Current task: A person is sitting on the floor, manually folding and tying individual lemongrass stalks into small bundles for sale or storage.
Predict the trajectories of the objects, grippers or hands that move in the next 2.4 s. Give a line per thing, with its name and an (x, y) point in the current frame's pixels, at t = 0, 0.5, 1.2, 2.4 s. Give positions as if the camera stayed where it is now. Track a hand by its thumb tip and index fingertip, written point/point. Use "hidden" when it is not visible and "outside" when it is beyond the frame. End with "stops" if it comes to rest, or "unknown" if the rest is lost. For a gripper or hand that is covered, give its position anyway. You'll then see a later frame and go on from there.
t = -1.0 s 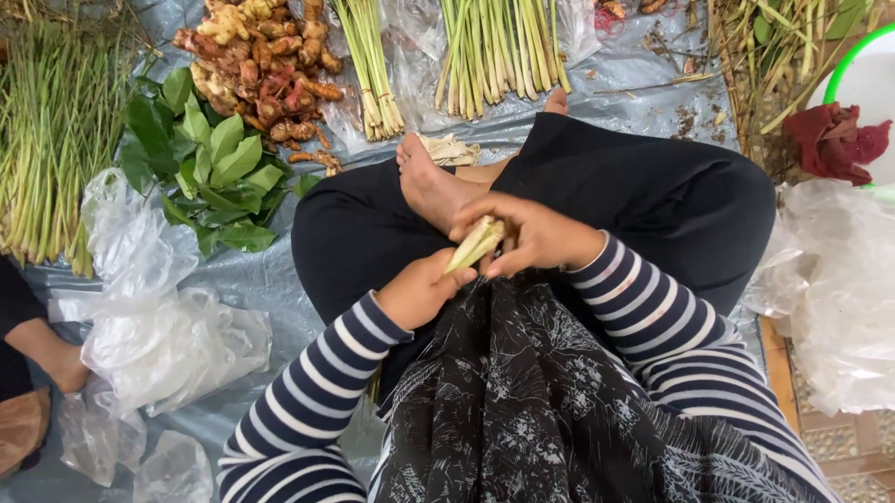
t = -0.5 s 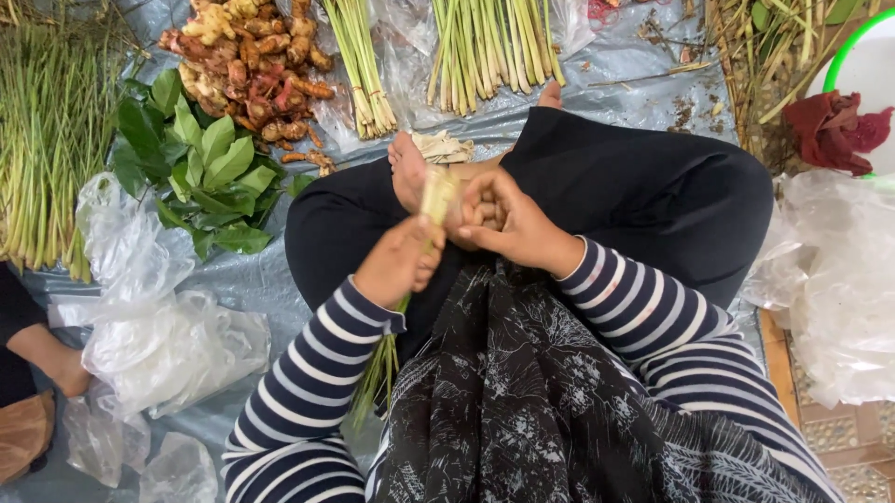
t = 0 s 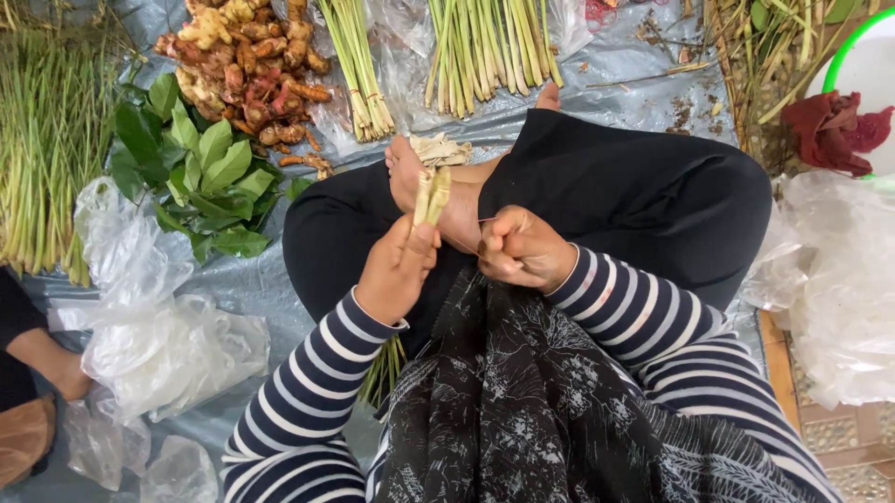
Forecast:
small lemongrass bundle: (425, 221) (432, 220) (410, 265) (387, 166)
left hand: (425, 223)/(438, 244) (438, 223)/(442, 246) (447, 254)/(417, 252) (396, 159)/(413, 190)
right hand: (509, 245)/(497, 226) (488, 203)/(491, 164) (459, 241)/(456, 208) (450, 248)/(460, 256)

